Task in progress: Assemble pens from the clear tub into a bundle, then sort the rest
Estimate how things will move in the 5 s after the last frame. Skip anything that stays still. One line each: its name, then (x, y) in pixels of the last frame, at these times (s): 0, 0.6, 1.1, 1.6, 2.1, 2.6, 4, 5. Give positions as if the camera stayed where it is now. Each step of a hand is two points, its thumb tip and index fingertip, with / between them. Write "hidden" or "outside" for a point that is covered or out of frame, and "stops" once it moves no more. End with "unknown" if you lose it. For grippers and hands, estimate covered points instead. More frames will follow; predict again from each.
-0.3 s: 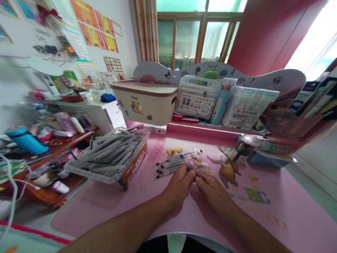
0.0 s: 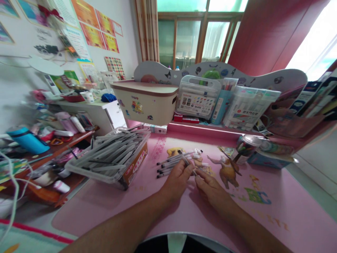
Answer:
gray translucent pen: (187, 162) (188, 195) (202, 184) (205, 186) (199, 167) (186, 173) (184, 169) (181, 167)
left hand: (195, 165)/(194, 168) (202, 181)/(203, 192) (188, 183)/(191, 168) (191, 196)/(191, 177) (206, 194)/(203, 176) (198, 173)/(202, 176) (196, 168)/(199, 173) (195, 167)/(198, 171)
right hand: (195, 175)/(189, 172) (206, 167)/(211, 181) (211, 162)/(217, 174) (210, 162)/(217, 173) (211, 161)/(212, 173) (205, 170)/(206, 186) (204, 171)/(200, 176) (203, 170)/(200, 176)

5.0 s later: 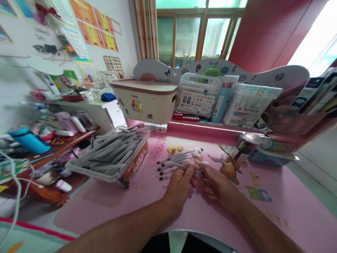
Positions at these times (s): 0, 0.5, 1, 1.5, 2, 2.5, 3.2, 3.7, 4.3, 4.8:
gray translucent pen: (182, 166) (181, 164) (181, 162) (186, 164) (191, 179) (190, 178) (188, 156) (146, 146) (104, 137) hidden
thin black pen refill: hidden hidden hidden hidden hidden (199, 184) (194, 148) hidden hidden hidden
left hand: (195, 165)/(198, 169) (189, 162)/(194, 167) (185, 158)/(189, 166) (197, 166)/(194, 163) (201, 180)/(203, 175) (197, 179)/(200, 174) (201, 172)/(204, 173) unknown
right hand: (203, 169)/(200, 174) (202, 177)/(205, 173) (201, 173)/(205, 178) (201, 170)/(206, 175) (204, 175)/(199, 174) (205, 189)/(194, 174) (207, 172)/(204, 168) (207, 173)/(202, 170) stops

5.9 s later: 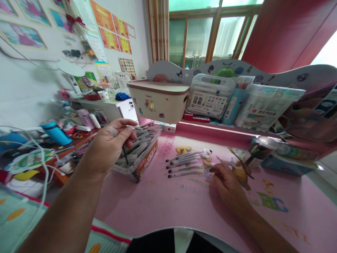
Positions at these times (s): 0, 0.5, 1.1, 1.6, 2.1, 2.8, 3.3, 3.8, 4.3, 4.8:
gray translucent pen: (113, 132) (105, 137) hidden hidden hidden hidden hidden hidden hidden hidden
gray translucent pen: (185, 174) (185, 174) (185, 174) (184, 174) (189, 186) (198, 167) (194, 167) (194, 169) (199, 175) (205, 182)
left hand: (134, 128)/(136, 126) (132, 131)/(132, 128) (138, 136)/(144, 138) (152, 162)/(155, 147) (210, 245)/(207, 246) (208, 173)/(207, 177) (204, 173)/(203, 178) (203, 173)/(203, 179) (198, 177)/(202, 170) (199, 182)/(198, 185)
right hand: (214, 177)/(209, 173) (213, 178)/(209, 175) (213, 177)/(209, 175) (200, 180)/(193, 173) (202, 183)/(199, 185) (203, 180)/(200, 183) (202, 179)/(198, 184) (206, 176)/(200, 175) (218, 168)/(219, 185) (213, 172)/(212, 183)

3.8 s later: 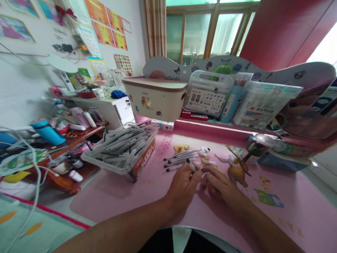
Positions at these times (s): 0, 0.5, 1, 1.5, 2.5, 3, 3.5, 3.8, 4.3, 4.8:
gray translucent pen: (192, 167) (197, 174) (201, 180) (199, 181) (190, 184) (185, 165) (185, 163) (183, 154) (182, 158) (184, 169)
left hand: (201, 171)/(202, 177) (197, 175)/(200, 168) (197, 181)/(196, 183) (201, 181)/(199, 191) (201, 179)/(202, 182) (197, 167)/(200, 167) (191, 157)/(193, 163) (186, 155)/(189, 159) (177, 150)/(182, 155) (193, 164)/(191, 163)
right hand: (204, 174)/(198, 173) (216, 166)/(217, 183) (211, 171)/(210, 181) (210, 175)/(205, 176) (210, 171)/(209, 171) (213, 165)/(211, 179) (209, 172)/(212, 172) (212, 175)/(215, 170) (207, 172)/(211, 176) (205, 175)/(208, 178)

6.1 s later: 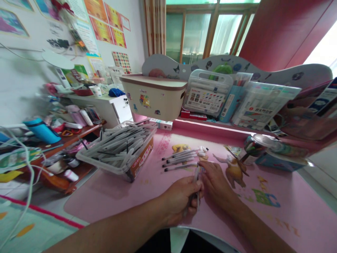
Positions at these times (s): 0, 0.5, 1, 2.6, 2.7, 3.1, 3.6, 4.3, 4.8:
gray translucent pen: (195, 183) (165, 199) (92, 115) hidden hidden hidden hidden hidden hidden
gray translucent pen: (181, 167) (189, 174) (184, 179) (189, 172) (191, 167) (194, 162) stops
thin black pen refill: (199, 191) (174, 201) (99, 105) hidden hidden hidden hidden hidden hidden
left hand: (204, 182)/(202, 189) (186, 182)/(185, 187) (110, 124)/(111, 124) unknown
right hand: (204, 173)/(197, 165) (197, 176)/(191, 175) (201, 179)/(197, 181) (203, 178)/(200, 179) (205, 176)/(200, 175) (201, 175)/(197, 173) (202, 175)/(200, 182) (201, 175)/(201, 182) (201, 177)/(199, 184)

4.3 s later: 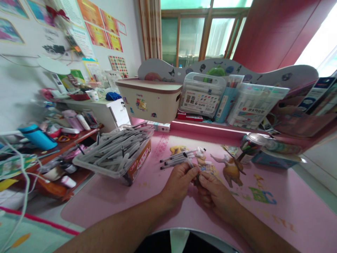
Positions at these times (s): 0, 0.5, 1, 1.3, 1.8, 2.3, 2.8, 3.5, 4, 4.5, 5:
gray translucent pen: (190, 164) (189, 164) (189, 165) (191, 185) (190, 186) (189, 183) (189, 183) (190, 182) (189, 183) (182, 169) (186, 163)
left hand: (200, 169)/(200, 173) (199, 167)/(197, 176) (197, 166)/(199, 163) (201, 184)/(207, 184) (200, 184)/(202, 189) (197, 181)/(201, 187) (198, 182)/(201, 186) (196, 185)/(202, 183) (197, 180)/(200, 180) (189, 162)/(187, 162) (189, 159)/(187, 160)
right hand: (198, 175)/(198, 182) (197, 178)/(197, 185) (201, 172)/(199, 177) (211, 164)/(211, 177) (207, 169)/(201, 171) (208, 175)/(204, 174) (207, 169)/(205, 171) (209, 172)/(207, 172) (206, 172)/(201, 168) (205, 174)/(201, 167) (205, 177)/(204, 168)

